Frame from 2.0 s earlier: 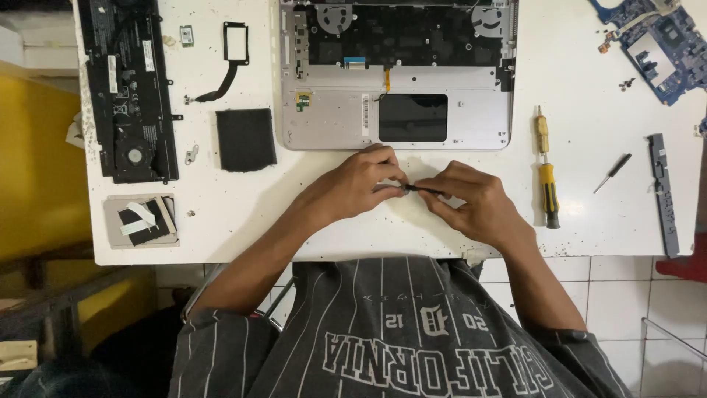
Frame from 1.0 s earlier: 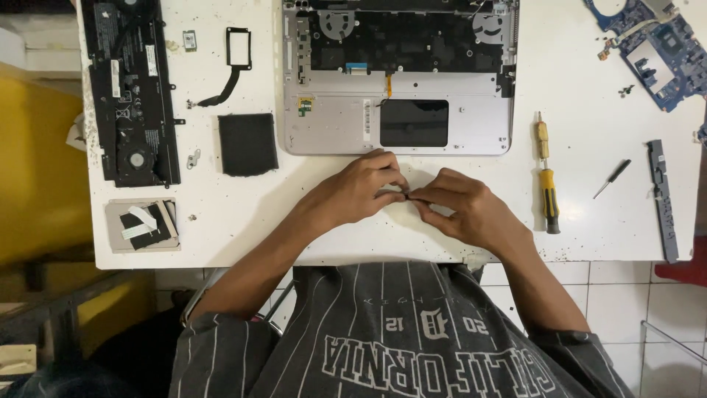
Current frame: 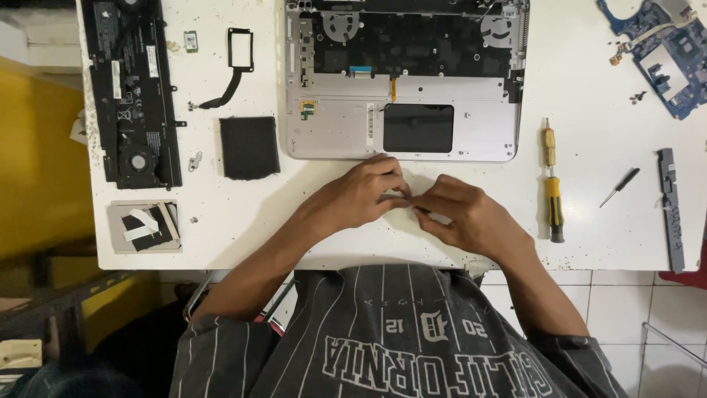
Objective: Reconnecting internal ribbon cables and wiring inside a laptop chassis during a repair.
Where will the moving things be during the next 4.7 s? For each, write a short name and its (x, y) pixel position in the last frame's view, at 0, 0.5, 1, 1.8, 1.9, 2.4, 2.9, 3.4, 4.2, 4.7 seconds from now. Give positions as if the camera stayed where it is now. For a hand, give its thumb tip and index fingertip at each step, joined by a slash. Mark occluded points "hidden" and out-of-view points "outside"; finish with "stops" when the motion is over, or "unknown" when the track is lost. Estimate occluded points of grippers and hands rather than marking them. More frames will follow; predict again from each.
short black flat cable: (426, 209) (425, 213) (428, 205) (424, 203) (422, 209) (421, 206) (434, 195) (430, 205) (419, 209) (425, 205)
right hand: (411, 213)/(411, 209) (414, 215)/(411, 211) (415, 209)/(415, 202) (413, 203)/(411, 197) (409, 210)/(407, 204) (409, 209)/(408, 201) (422, 198)/(423, 191) (417, 207)/(414, 201) (403, 212)/(403, 207) (408, 205)/(406, 201)

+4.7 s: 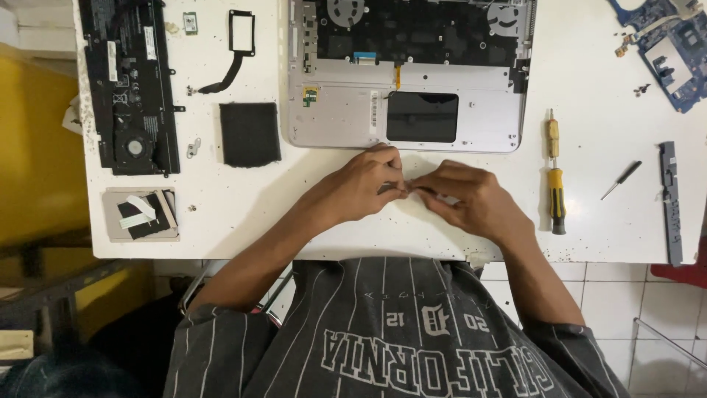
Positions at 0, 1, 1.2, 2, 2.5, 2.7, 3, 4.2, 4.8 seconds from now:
small grey connector strip: (391, 186) (391, 187) (390, 187) (391, 198) stops
right hand: (413, 192)/(410, 188) (413, 194)/(413, 187) (414, 193)/(412, 188) (407, 211)/(403, 204) (409, 208)/(406, 202) (411, 206)/(407, 199) (412, 199)/(408, 195) (410, 204)/(409, 203) (408, 200)/(406, 197)

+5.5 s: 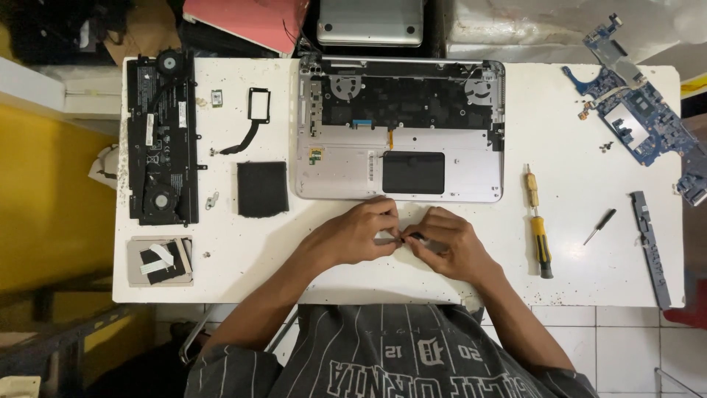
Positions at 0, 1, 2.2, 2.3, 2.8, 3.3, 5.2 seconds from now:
short black flat cable: (418, 235) (420, 232) (418, 234) (418, 243) (417, 238) (426, 236) (411, 209)
left hand: (395, 245)/(389, 240) (394, 244)/(388, 241) (396, 243)/(389, 239) (397, 242)/(390, 239) (396, 243)/(389, 240) (400, 250)/(397, 228) (401, 214)/(392, 203)
right hand: (404, 241)/(403, 238) (406, 234)/(403, 229) (405, 240)/(403, 235) (404, 242)/(401, 238) (402, 245)/(399, 239) (417, 239)/(416, 234) (432, 13)/(432, 9)

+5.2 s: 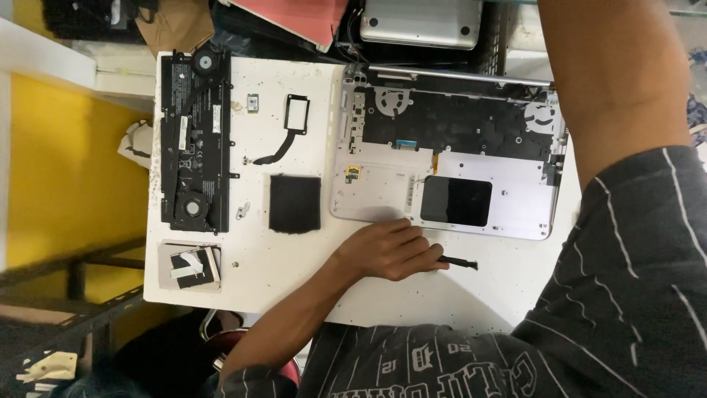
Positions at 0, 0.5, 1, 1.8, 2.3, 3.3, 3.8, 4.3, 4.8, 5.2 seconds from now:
short black flat cable: (456, 262) (459, 265) (466, 276) (478, 292) (474, 293) (474, 292) (474, 291) (479, 293) (462, 294) (467, 284)
left hand: (445, 266)/(435, 252) (446, 270)/(437, 255) (455, 286)/(436, 273) (444, 305)/(439, 281) (439, 290)/(436, 283) (442, 288)/(441, 279) (444, 287)/(444, 278) (446, 290)/(444, 276) (441, 292)/(441, 276) (438, 290)/(439, 275)

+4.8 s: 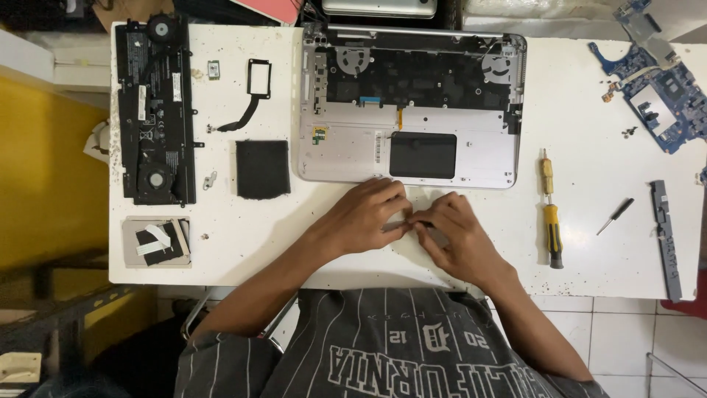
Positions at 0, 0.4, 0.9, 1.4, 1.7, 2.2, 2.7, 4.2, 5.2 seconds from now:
short black flat cable: (426, 223) (430, 213) (439, 208) (426, 222) (425, 224) (423, 224) (420, 221) (420, 225) (424, 215)
right hand: (414, 222)/(410, 220) (421, 213)/(417, 207) (427, 206)/(425, 200) (411, 227)/(409, 221) (410, 229)/(408, 222) (411, 227)/(409, 222) (414, 222)/(411, 218) (415, 225)/(410, 220) (425, 214)/(419, 211)

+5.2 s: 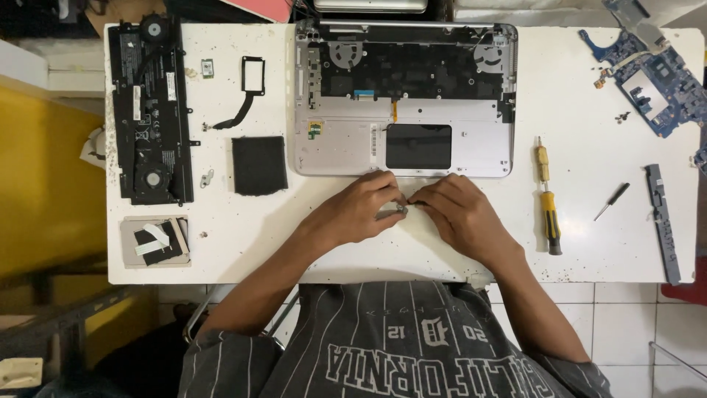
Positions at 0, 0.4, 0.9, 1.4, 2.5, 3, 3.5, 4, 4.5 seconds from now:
short black flat cable: (421, 203) (419, 208) (419, 210) (418, 212) (411, 215) (411, 208) (415, 208) (408, 218) (406, 207)
left hand: (402, 216)/(398, 204) (403, 218)/(397, 207) (406, 222)/(394, 210) (400, 218)/(395, 209) (403, 217)/(395, 209) (400, 217)/(389, 212) (398, 219)/(389, 217) stops
right hand: (421, 203)/(415, 200) (416, 208)/(412, 206) (415, 213)/(413, 209) (412, 215)/(409, 211) (411, 213)/(405, 210) (415, 208)/(413, 204) (418, 207)/(414, 202) (408, 216)/(403, 213) (412, 207)/(406, 202)

